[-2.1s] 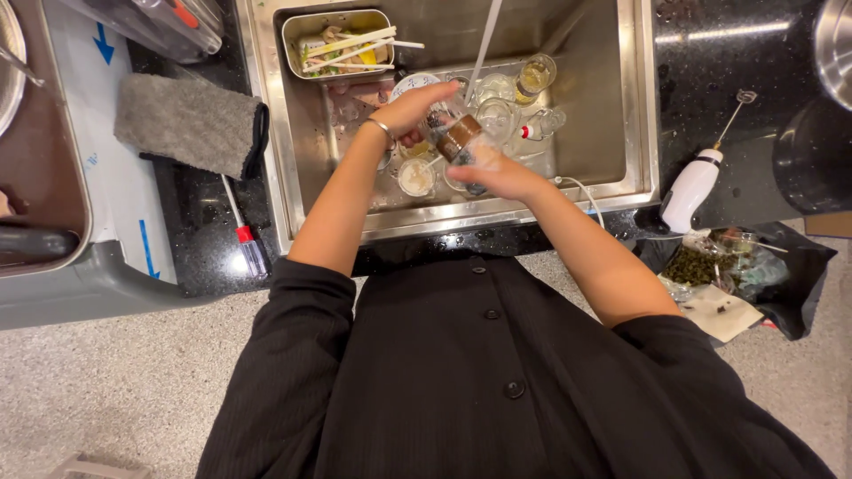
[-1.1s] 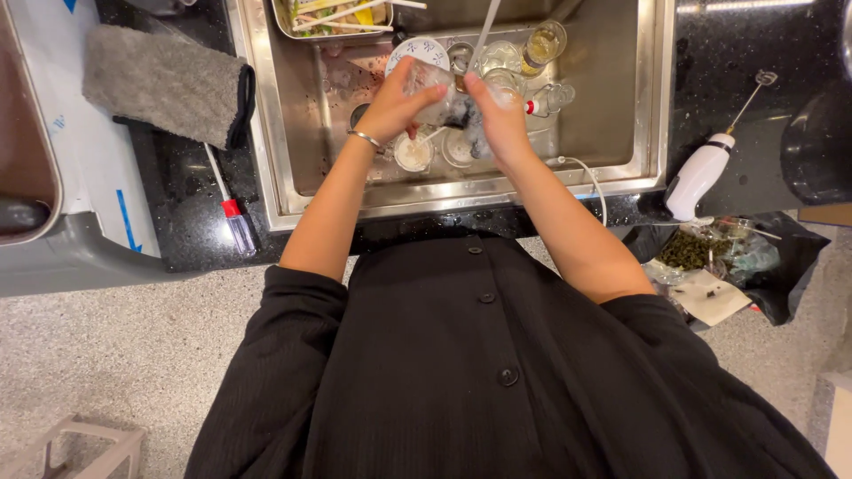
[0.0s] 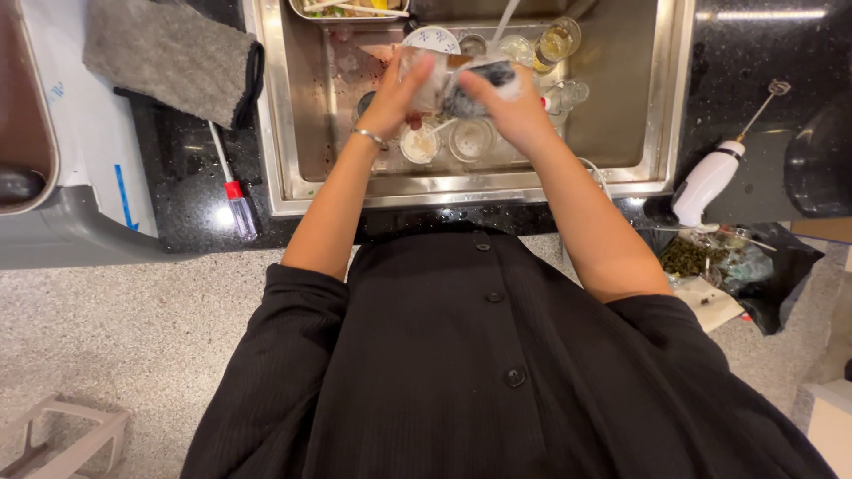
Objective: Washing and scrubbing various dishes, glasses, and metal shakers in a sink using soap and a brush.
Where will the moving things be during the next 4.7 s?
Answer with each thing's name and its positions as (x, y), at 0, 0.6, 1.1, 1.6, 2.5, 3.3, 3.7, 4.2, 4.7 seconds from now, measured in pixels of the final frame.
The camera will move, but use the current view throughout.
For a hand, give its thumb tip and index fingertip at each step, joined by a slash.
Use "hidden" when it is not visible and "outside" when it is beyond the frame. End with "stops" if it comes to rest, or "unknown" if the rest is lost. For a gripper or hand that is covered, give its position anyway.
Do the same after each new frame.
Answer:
clear glass with brown label: (431, 80) (412, 83) (366, 128) (351, 149) stops
dark mesh scrubber: (479, 87) (484, 57) (482, 101) (491, 103) (521, 108) (498, 104) (507, 113) (511, 115) (452, 123)
white drinking straw: (439, 128) (439, 128) (439, 128) (439, 128) hidden outside hidden hidden hidden
left hand: (421, 55)/(433, 67) (430, 125)/(425, 70) (375, 140)/(365, 114) (365, 160)/(337, 121) (432, 128)/(438, 122) outside (417, 111)/(411, 84) (434, 109)/(433, 110) (387, 52)/(391, 60)
right hand: (461, 81)/(466, 76) (490, 37)/(491, 32) (486, 82)/(485, 90) (499, 83)/(492, 86) (530, 89)/(525, 90) (506, 82)/(500, 84) (514, 94)/(506, 96) (513, 95)/(507, 97) (471, 100)/(452, 103)

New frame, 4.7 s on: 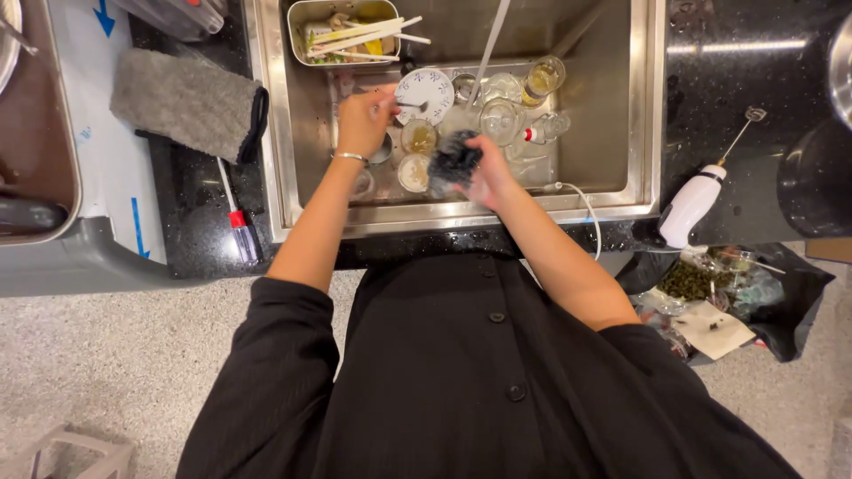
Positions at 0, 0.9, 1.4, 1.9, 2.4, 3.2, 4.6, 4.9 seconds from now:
dark mesh scrubber: (454, 161) (511, 114) (499, 129) (480, 133) (477, 152) (483, 154) (462, 166) (466, 163)
small metal spoon: (410, 105) (475, 142) (463, 155) (456, 135) hidden hidden hidden hidden
clear cup with milky residue: (415, 173) (415, 173) (415, 173) (415, 173) (415, 173) (428, 186) (387, 54) (362, 27)
left hand: (392, 100)/(396, 107) (468, 155)/(463, 160) (450, 168)/(435, 177) (440, 145)/(439, 151) (366, 169)/(366, 164) (405, 200)/(441, 184) (380, 20)/(384, 24) outside/(356, 19)
right hand: (471, 140)/(453, 143) (568, 74)/(522, 85) (529, 94)/(502, 100) (494, 103)/(482, 118) (491, 123)/(480, 131) (492, 129)/(486, 141) (460, 143)/(459, 152) (467, 138)/(463, 148)

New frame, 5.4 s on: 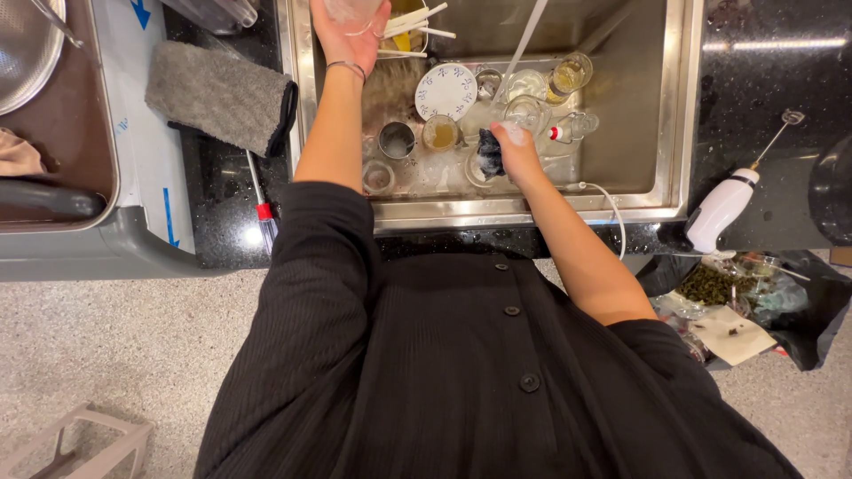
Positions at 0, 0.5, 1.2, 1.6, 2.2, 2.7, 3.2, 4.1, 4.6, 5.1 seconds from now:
dark mesh scrubber: (490, 152) (502, 109) (500, 119) (498, 126) (491, 149) (498, 128) (496, 149) (546, 130) stops
clear cup with milky residue: (351, 8) (449, 80) (470, 119) (474, 143) (470, 155) (486, 135) (478, 147) (472, 149) (454, 181) hidden
clear drinking glass: (479, 169) (479, 169) (479, 169) (479, 169) (479, 169) (479, 169) (479, 169) (479, 169) (479, 169) (515, 167)
left hand: outside (419, 48)/(429, 35) (493, 143)/(502, 113) (492, 161)/(524, 99) (492, 175)/(520, 119) (502, 143)/(508, 100) (491, 158)/(509, 125) (464, 185)/(476, 121) (431, 188)/(452, 176) (485, 195)/(524, 165)
right hand: (494, 126)/(490, 135) (525, 97)/(524, 81) (500, 78)/(468, 99) (487, 143)/(482, 135) (485, 171)/(488, 153) (526, 105)/(495, 116) (499, 94)/(496, 108) (537, 122)/(539, 120) (542, 117)/(549, 111) (543, 125)/(553, 118)

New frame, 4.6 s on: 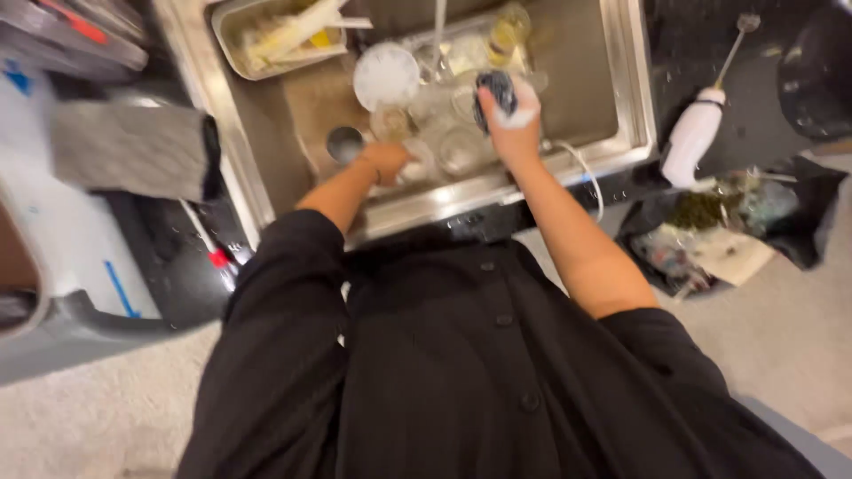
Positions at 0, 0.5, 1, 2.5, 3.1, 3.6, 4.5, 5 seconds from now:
dark mesh scrubber: (495, 97) (501, 92) (505, 94) (474, 89) (524, 19) (491, 48) (433, 98) (441, 85)
clear drinking glass: (459, 150) (469, 139) (476, 134) (478, 14) (431, 76) (406, 118) (382, 104) (389, 111)
left hand: (398, 169)/(417, 151) (454, 165)/(487, 126) (444, 160)/(489, 136) (501, 47)/outside (449, 54)/(456, 51) (422, 134)/(437, 63) (407, 118)/(400, 46) (396, 110)/(422, 52)
right hand: (488, 76)/(495, 67) (492, 85)/(501, 74) (491, 88)/(498, 82) (494, 41)/(471, 56) outside/(522, 7) (412, 106)/(405, 102) (449, 48)/(425, 69) (428, 115)/(439, 79)

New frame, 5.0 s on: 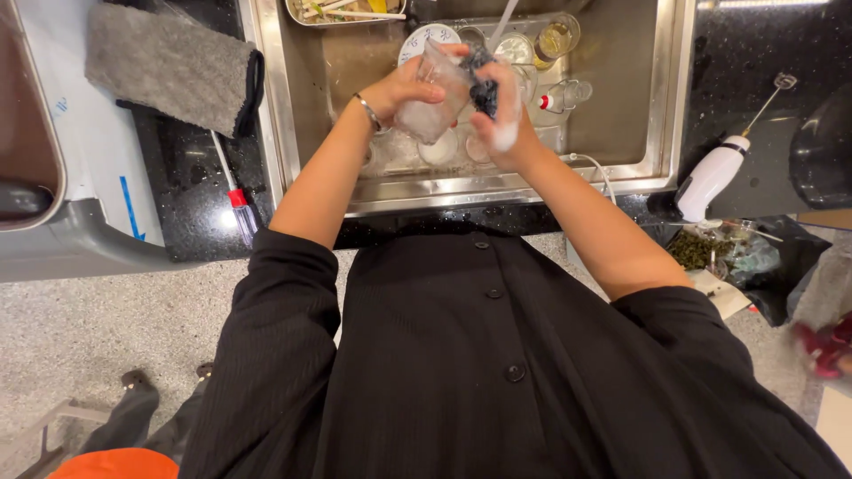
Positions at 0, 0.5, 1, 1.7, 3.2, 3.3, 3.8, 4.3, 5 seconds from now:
dark mesh scrubber: (482, 84) (475, 119) (481, 105) (496, 90) (523, 118) (528, 120) (522, 118) (527, 112) (516, 101)
clear drinking glass: (434, 96) (437, 117) (460, 108) (455, 106) (445, 134) stops
glass with yellowish drink: (430, 98) (430, 98) (430, 98) (430, 98) (430, 98) (430, 98) (438, 81) (437, 80) (461, 49)
left hand: (435, 100)/(466, 53) (446, 118)/(485, 87) (460, 136)/(465, 37) (470, 135)/(470, 79) (434, 94)/(444, 67) (413, 107)/(440, 74) (423, 110)/(449, 78) (421, 119)/(446, 79) (458, 79)/(470, 24)
right hand: (464, 110)/(481, 78) (453, 144)/(458, 117) (457, 105)/(466, 115) (482, 84)/(490, 81) (515, 104)/(516, 107) (521, 106)/(524, 107) (544, 99)/(540, 86) (544, 91)/(537, 81) (535, 76)/(531, 66)

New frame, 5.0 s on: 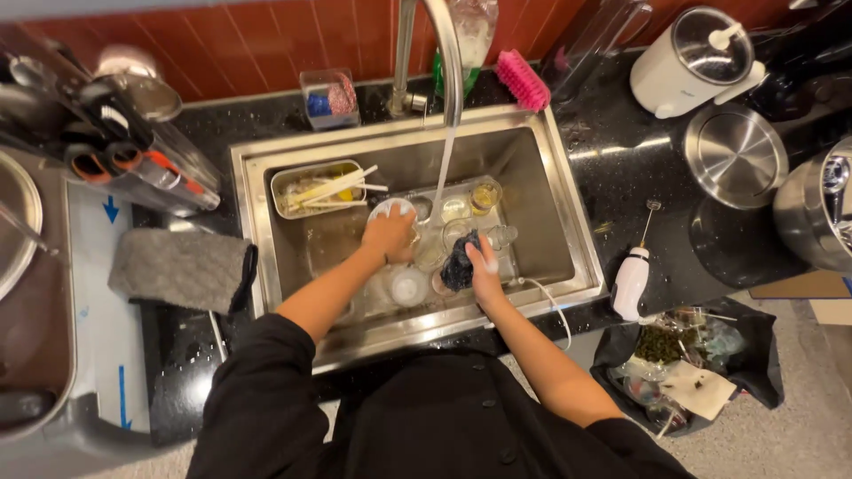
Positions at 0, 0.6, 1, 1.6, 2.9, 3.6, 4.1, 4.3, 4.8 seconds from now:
dark mesh scrubber: (459, 262) (489, 246) (481, 231) (431, 261) (393, 269) (411, 272) (442, 270) (461, 266) (482, 271)
glass with yellowish drink: (402, 242) (445, 212) (436, 231) (410, 269) (372, 280) (356, 270) (354, 282) (353, 283) (361, 280)
left hand: (411, 253)/(413, 215) (429, 189)/(459, 196) (414, 212)/(443, 209) (441, 289)/(433, 242) (395, 302)/(400, 255) (374, 283)/(350, 251) (361, 300)/(349, 261) (363, 306)/(349, 262) (445, 300)/(465, 284)
right hand: (469, 243)/(465, 235) (506, 240)/(512, 226) (495, 228)/(510, 224) (440, 245)/(433, 245) (376, 277)/(379, 282) (420, 246)/(411, 260) (448, 249)/(441, 255) (465, 246)/(458, 249) (484, 257)/(480, 262)

